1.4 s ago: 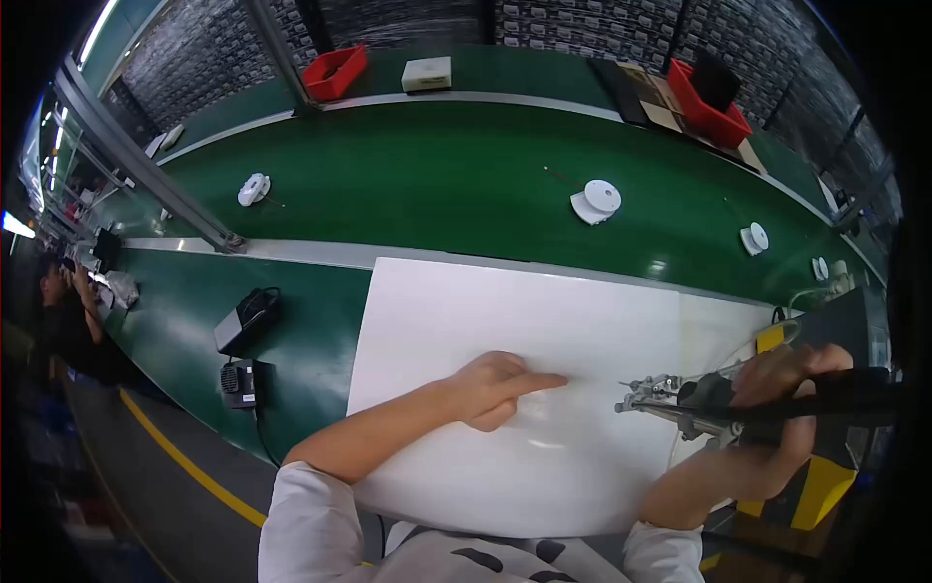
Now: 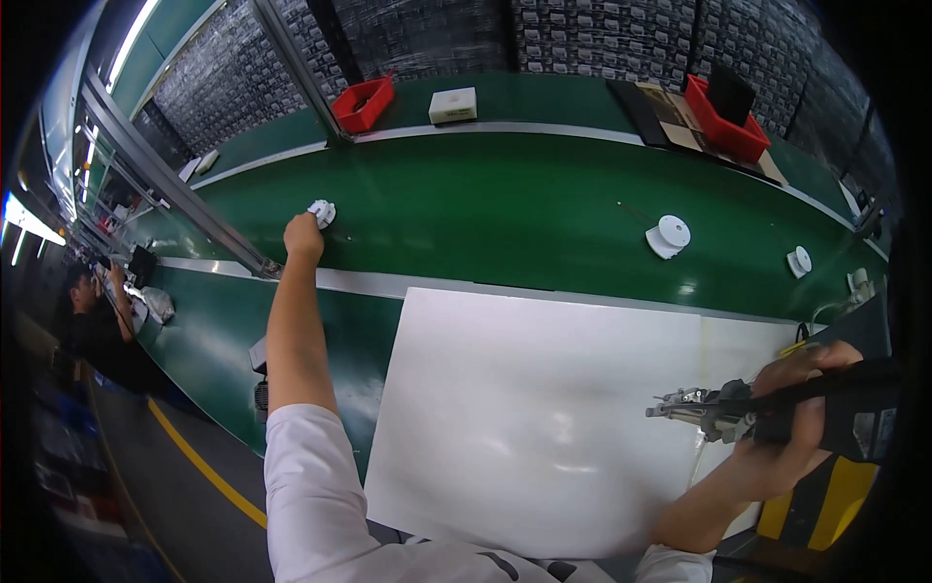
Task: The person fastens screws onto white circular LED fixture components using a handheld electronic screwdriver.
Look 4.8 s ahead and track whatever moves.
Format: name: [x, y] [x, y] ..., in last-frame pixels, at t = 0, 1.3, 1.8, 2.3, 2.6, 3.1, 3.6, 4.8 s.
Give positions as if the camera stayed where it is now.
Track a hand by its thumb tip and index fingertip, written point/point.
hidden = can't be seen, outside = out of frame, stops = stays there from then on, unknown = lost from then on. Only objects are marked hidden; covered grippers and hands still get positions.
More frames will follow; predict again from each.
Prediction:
handheld electric screwdriver: [765, 410] [756, 408] [749, 383] [749, 366] [763, 359] [735, 346] [714, 332] [694, 321]
white circular LED component: [322, 213] [647, 391] [646, 380] [647, 377] [662, 388] [654, 380] [640, 374] [537, 203]
left hand: [312, 226]/[312, 225] [611, 439]/[627, 416] [616, 431]/[631, 408] [619, 430]/[625, 411] [617, 430]/[639, 414] [610, 423]/[632, 409] [603, 414]/[625, 400] [296, 248]/[284, 248]
right hand: [816, 393]/[823, 345] [807, 379]/[804, 331] [800, 357]/[792, 315] [779, 342]/[772, 305] [820, 342]/[813, 303] [780, 315]/[773, 289] [743, 305]/[739, 280] [741, 299]/[737, 272]

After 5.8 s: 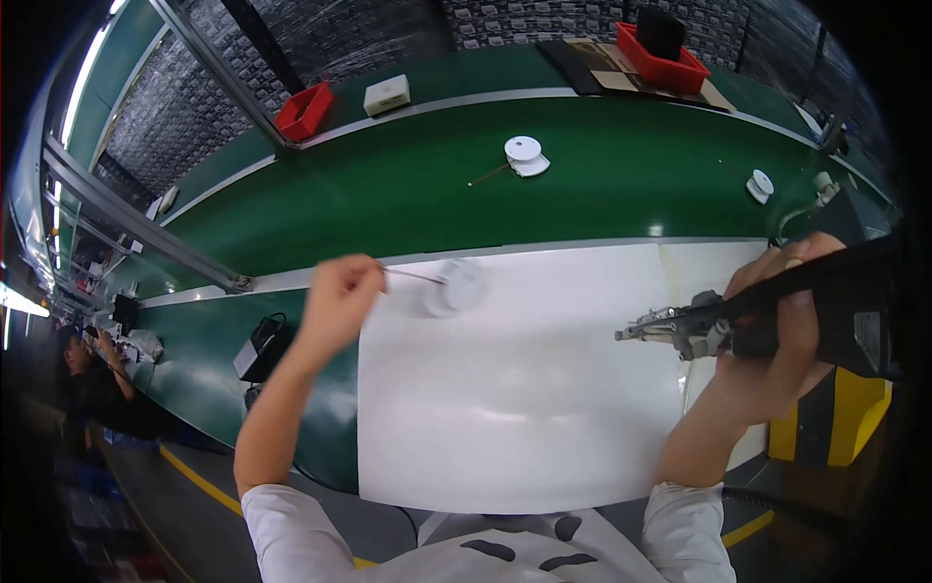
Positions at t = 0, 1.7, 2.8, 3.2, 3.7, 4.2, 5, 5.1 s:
handheld electric screwdriver: [735, 324] [606, 308] [489, 313] [474, 309] [476, 317] [418, 316] [405, 311] [402, 309]
white circular LED component: [456, 287] [527, 323] [455, 335] [437, 336] [346, 220] stops
left hand: [380, 274]/[381, 291] [531, 381]/[550, 363] [487, 380]/[504, 365] [475, 378]/[492, 365] [434, 322]/[424, 278] [423, 325]/[419, 292] [370, 330]/[367, 281] [368, 330]/[367, 283]
right hand: [789, 278]/[793, 235] [611, 272]/[627, 229] [520, 280]/[522, 230] [487, 274]/[504, 231] [491, 298]/[532, 235] [418, 280]/[455, 232] [396, 283]/[432, 244] [401, 292]/[421, 241]

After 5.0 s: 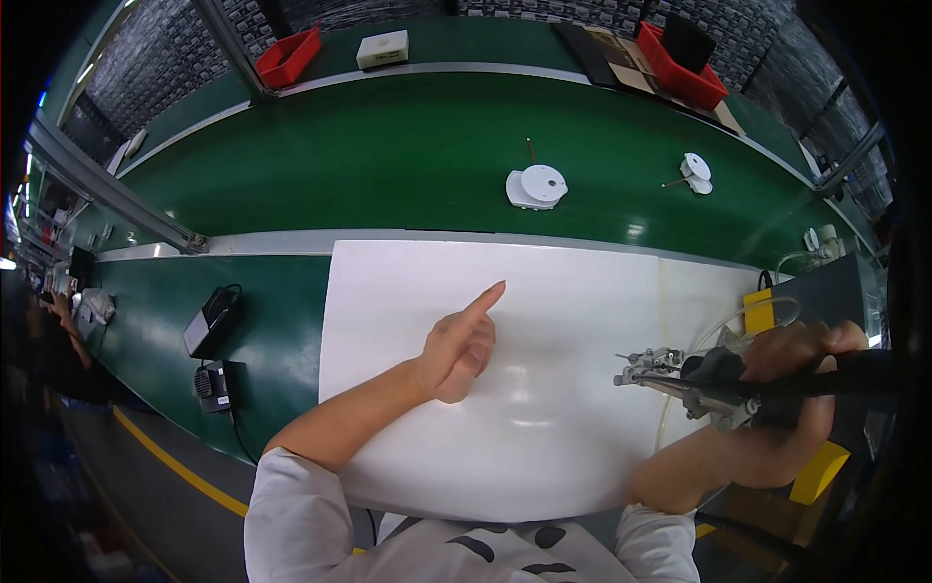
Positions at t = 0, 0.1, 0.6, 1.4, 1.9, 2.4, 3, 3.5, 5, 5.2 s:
handheld electric screwdriver: [743, 388] [739, 385] [720, 381] [699, 372] [672, 369] [663, 367] [649, 360] [634, 352] [599, 339] [593, 337]
left hand: [470, 351]/[497, 281] [467, 351]/[495, 286] [457, 343]/[503, 321] [443, 343]/[482, 334] [437, 343]/[463, 349] [436, 339]/[451, 349] [433, 339]/[450, 348] [426, 339]/[448, 344] [422, 334]/[438, 341] [425, 335]/[447, 337]
right hand: [833, 377]/[829, 324] [822, 384]/[822, 317] [812, 369]/[813, 319] [774, 353]/[783, 306] [740, 356]/[756, 286] [730, 356]/[747, 285] [713, 334]/[730, 271] [699, 326]/[715, 262] [659, 322]/[681, 255] [651, 320]/[676, 252]

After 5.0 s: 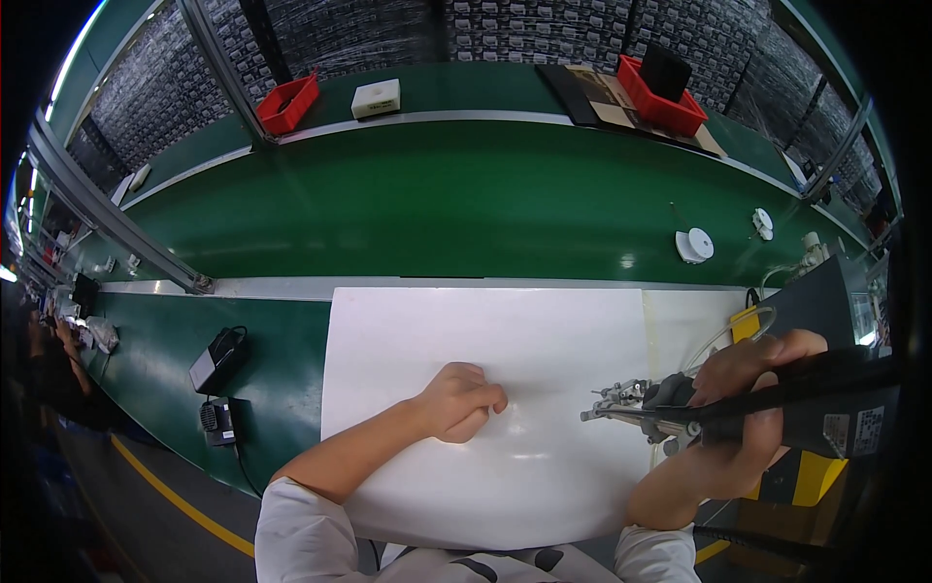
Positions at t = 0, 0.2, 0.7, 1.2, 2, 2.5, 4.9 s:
handheld electric screwdriver: [717, 411] [712, 410] [706, 407] [698, 404] [687, 400] [678, 396] hidden
left hand: [475, 402]/[494, 410] [478, 403]/[504, 405] [475, 403]/[497, 406] [470, 401]/[490, 404] [465, 398]/[485, 403] [460, 397]/[478, 403] [452, 390]/[468, 395]
right hand: [772, 392]/[776, 328] [766, 391]/[773, 327] [761, 388]/[768, 325] [751, 384]/[759, 322] [738, 383]/[748, 320] [731, 380]/[739, 318] unknown

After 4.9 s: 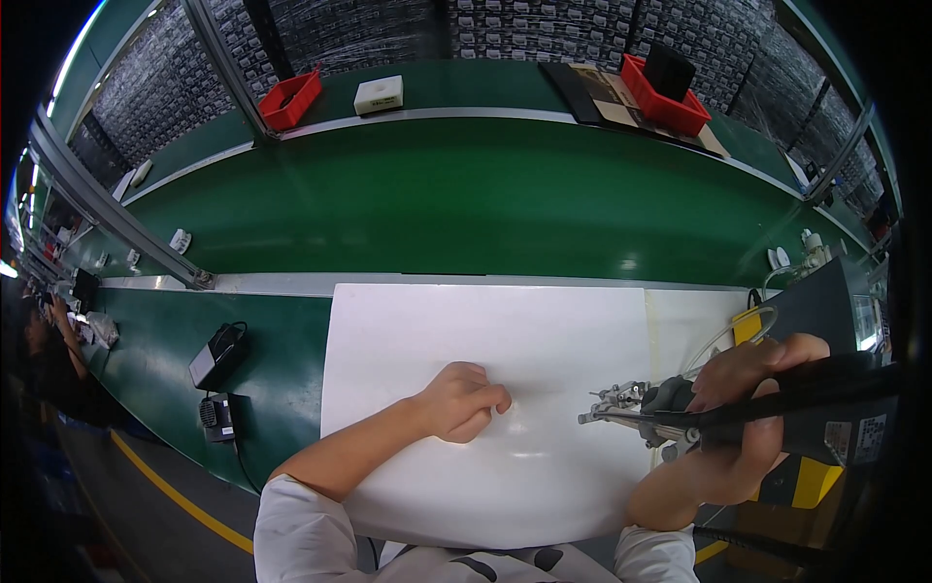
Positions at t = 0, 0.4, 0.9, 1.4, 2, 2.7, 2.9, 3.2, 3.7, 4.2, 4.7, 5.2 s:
handheld electric screwdriver: hidden [712, 413] [712, 413] [709, 411] [705, 410] [702, 407] [702, 407] [697, 405] [696, 404] [694, 404] [696, 404] [731, 402]
left hand: [478, 403]/[495, 409] [475, 403]/[493, 408] [475, 402]/[492, 407] [473, 402]/[494, 405] [471, 401]/[491, 405] [469, 397]/[495, 400] [469, 398]/[491, 402] [466, 396]/[485, 402] [466, 396]/[481, 402] [464, 397]/[480, 403] [463, 400]/[482, 402] [329, 261]/[319, 250]

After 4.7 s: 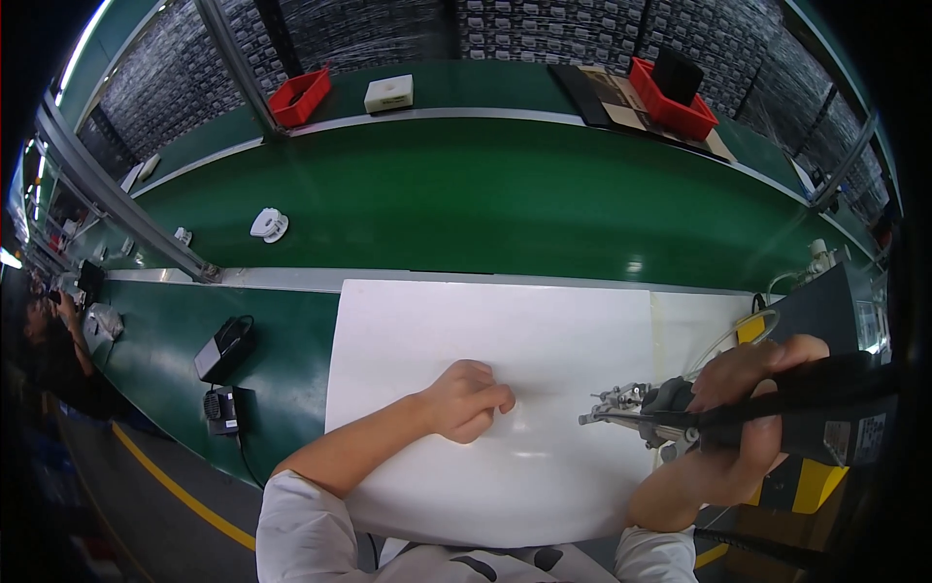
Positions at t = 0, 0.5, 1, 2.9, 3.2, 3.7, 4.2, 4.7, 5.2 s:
handheld electric screwdriver: [717, 414] [748, 411] [745, 440] [722, 405] [724, 399] [755, 403] [724, 410] [722, 404] [743, 406]
white circular LED component: [269, 224] [269, 224] [277, 241] [583, 391] [587, 389] [604, 410] [607, 410] [608, 410] [598, 412]
left hand: [478, 406]/[498, 409] [343, 263]/[333, 252] [281, 258]/[274, 259] [555, 434]/[576, 418] [559, 434]/[580, 418] [564, 444]/[585, 428] [566, 444]/[584, 424] [568, 441]/[589, 425] [563, 431]/[585, 410]
right hand: [771, 402]/[775, 337] [785, 373]/[803, 328] [772, 405]/[798, 349] [764, 372]/[768, 317] [744, 368]/[762, 307] [817, 387]/[827, 332] [779, 382]/[784, 328] [754, 369]/[768, 317] [795, 391]/[809, 327]

